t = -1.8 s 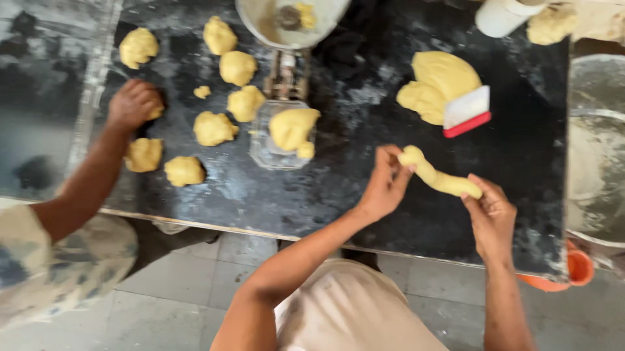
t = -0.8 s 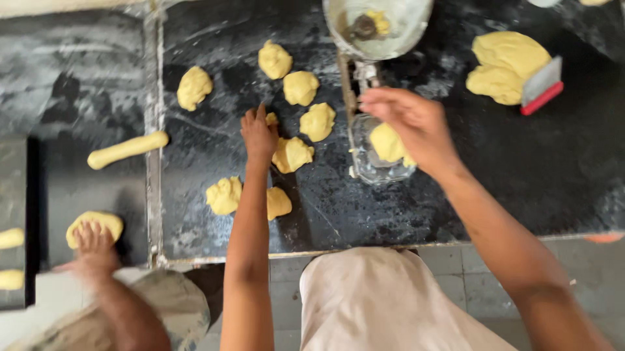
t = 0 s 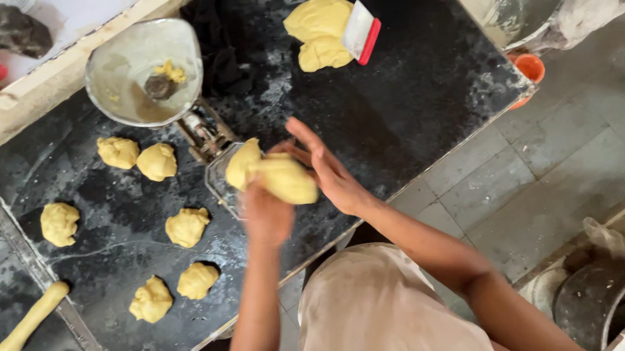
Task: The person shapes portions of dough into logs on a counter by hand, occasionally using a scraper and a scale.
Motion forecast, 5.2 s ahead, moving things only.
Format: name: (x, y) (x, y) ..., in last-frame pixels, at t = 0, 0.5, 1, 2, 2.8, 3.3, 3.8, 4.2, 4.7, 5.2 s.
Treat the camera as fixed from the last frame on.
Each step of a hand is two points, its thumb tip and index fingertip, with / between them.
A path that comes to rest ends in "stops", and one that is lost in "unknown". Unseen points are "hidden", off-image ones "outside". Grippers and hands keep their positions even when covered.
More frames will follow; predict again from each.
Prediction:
yellow dough portion: (285, 180) (517, 43) (428, 82) (435, 88) (407, 81) (415, 103) (393, 96) (398, 99) (419, 84) (406, 102)
left hand: (260, 174)/(270, 150) (369, 99)/(341, 74) (363, 101)/(345, 83) (366, 98)/(351, 84) (357, 98)/(343, 85) (356, 100)/(342, 88) (356, 99)/(343, 86) (356, 100)/(342, 88) (351, 97)/(344, 86) (409, 74)/(405, 53)
right hand: (323, 149)/(299, 126) (475, 56)/(481, 53) (417, 81)/(420, 70) (412, 85)/(418, 72) (397, 73)/(403, 71) (395, 89)/(403, 85) (389, 108)/(392, 88) (394, 105)/(398, 101) (426, 23)/(430, 5) (418, 61)/(421, 46)

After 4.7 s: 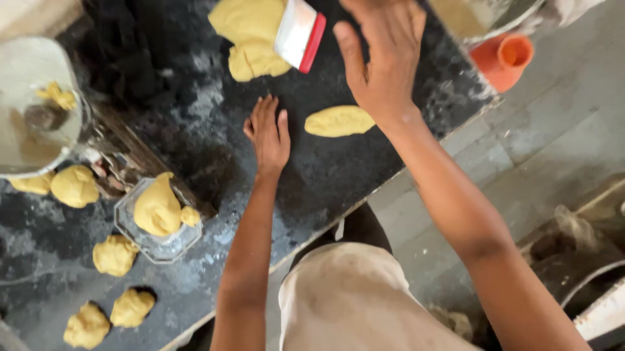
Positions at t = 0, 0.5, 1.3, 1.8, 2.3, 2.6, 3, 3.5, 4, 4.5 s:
yellow dough portion: (341, 121) (343, 124) (343, 114) (346, 102) (345, 124) (344, 111) (351, 115) (379, 120) (370, 102) (351, 88)
left hand: (283, 113)/(275, 98) (354, 79)/(349, 52) (351, 176)/(342, 104) (353, 98)/(333, 53) (342, 112)/(323, 87) (328, 61)/(309, 34) (308, 134)/(285, 120) (344, 133)/(307, 105) (330, 72)/(317, 32) (359, 63)/(358, 28)
right hand: (345, 42)/(349, 15) (362, 66)/(367, 44) (327, 152)/(348, 105) (366, 68)/(362, 50) (343, 106)/(353, 76) (333, 62)/(340, 32) (387, 116)/(403, 96) (398, 120)/(405, 93) (382, 69)/(370, 56) (369, 54)/(382, 14)

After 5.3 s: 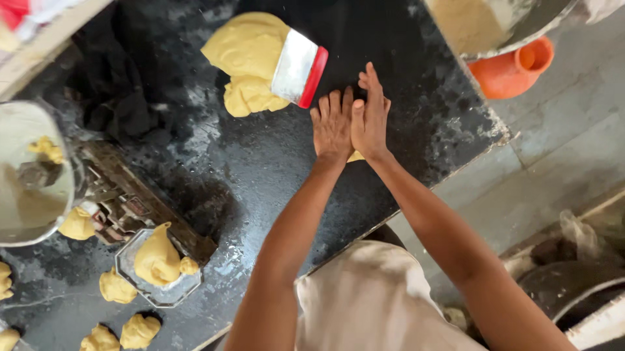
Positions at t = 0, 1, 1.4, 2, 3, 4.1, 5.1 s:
yellow dough portion: (352, 149) (354, 147) (361, 158) (361, 129) (352, 124) (361, 132) (356, 141)
left hand: (355, 112)/(347, 86) (343, 185)/(350, 156) (358, 182)/(357, 167) (365, 151)/(360, 104) (354, 161)/(342, 136) (356, 109)/(353, 73) (363, 155)/(366, 126)
right hand: (357, 101)/(367, 65) (346, 191)/(361, 161) (362, 188)/(370, 167) (346, 161)/(375, 111) (328, 90)/(349, 38) (346, 111)/(361, 68) (353, 197)/(373, 133)

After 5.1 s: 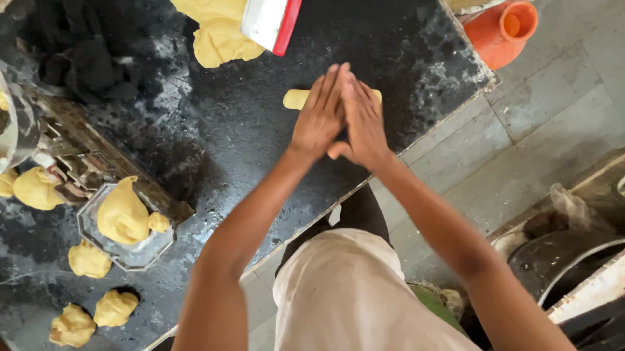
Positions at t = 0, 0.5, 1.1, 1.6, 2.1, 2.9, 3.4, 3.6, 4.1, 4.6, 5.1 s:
yellow dough portion: (332, 98) (339, 69) (340, 74) (354, 132) (337, 98) (338, 78) (339, 110) (334, 82) (335, 101) (338, 123) (346, 103)
left hand: (342, 118)/(343, 84) (343, 71)/(345, 35) (306, 92)/(278, 80) (337, 159)/(313, 128) (350, 45)/(339, 7) (357, 106)/(327, 27) (359, 156)/(330, 102) (360, 120)/(321, 39) (347, 117)/(306, 63) (342, 196)/(311, 130) (339, 180)/(317, 111)
right hand: (328, 155)/(348, 86) (325, 95)/(357, 18) (307, 92)/(323, 48) (382, 147)/(382, 127) (323, 86)/(330, 27) (322, 74)/(341, 23) (323, 137)/(339, 89) (321, 86)/(328, 46) (320, 99)/(317, 67) (321, 162)/(320, 133) (329, 142)/(323, 109)

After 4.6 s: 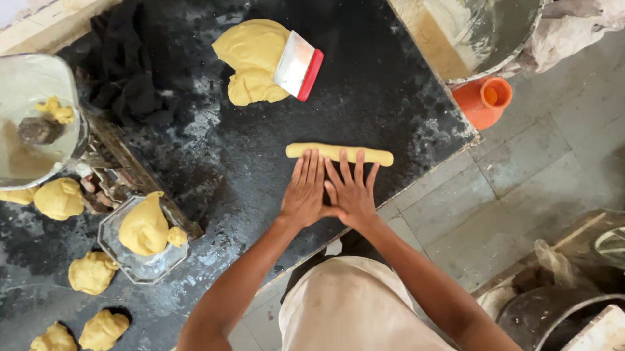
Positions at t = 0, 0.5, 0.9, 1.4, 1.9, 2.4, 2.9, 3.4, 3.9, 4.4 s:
yellow dough portion: (339, 153) (346, 136) (352, 91) (347, 116) (345, 144) (348, 131) (70, 236) outside stops
yellow dough portion: (92, 273) (92, 273) (92, 273) (92, 273) (92, 273) (92, 273) (92, 273) (92, 273) (69, 299) (247, 205)
left hand: (344, 215)/(319, 154) (341, 200)/(325, 138) (372, 106)/(336, 55) (374, 130)/(340, 81) (327, 159)/(307, 127) (320, 135)/(306, 120) outside (43, 348)/(29, 344) (18, 317)/(39, 293) (172, 230)/(170, 168)
right hand: (326, 183)/(327, 157) (334, 165)/(331, 137) (354, 84)/(352, 55) (355, 108)/(355, 80) (405, 168)/(414, 141) (387, 157)/(393, 133) (79, 331)/(33, 332) outside (285, 274)/(281, 258) (252, 196)/(259, 173)

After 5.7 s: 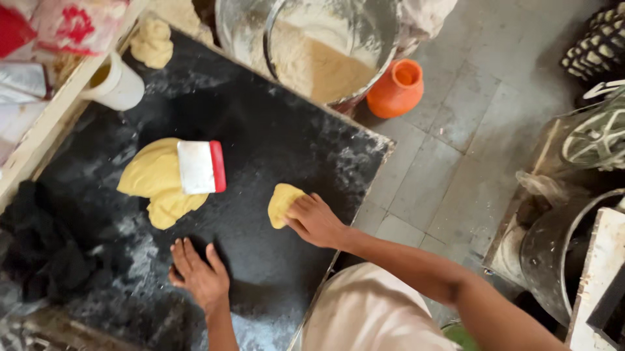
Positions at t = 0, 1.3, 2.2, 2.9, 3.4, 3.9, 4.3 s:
yellow dough portion: (285, 205) (276, 219) (227, 248) (239, 216) (246, 220) (246, 214) (248, 237)
left hand: (209, 243)/(184, 236) (205, 243)/(182, 238) (192, 240)/(174, 230) (250, 180)/(230, 156) (276, 266)/(242, 212) (239, 184)/(212, 159) (250, 224)/(229, 205)
right hand: (283, 218)/(284, 206) (259, 218)/(259, 196) (215, 217)/(214, 199) (246, 164)/(246, 145) (249, 255)/(250, 211) (250, 171)/(242, 152) (250, 229)/(250, 200)

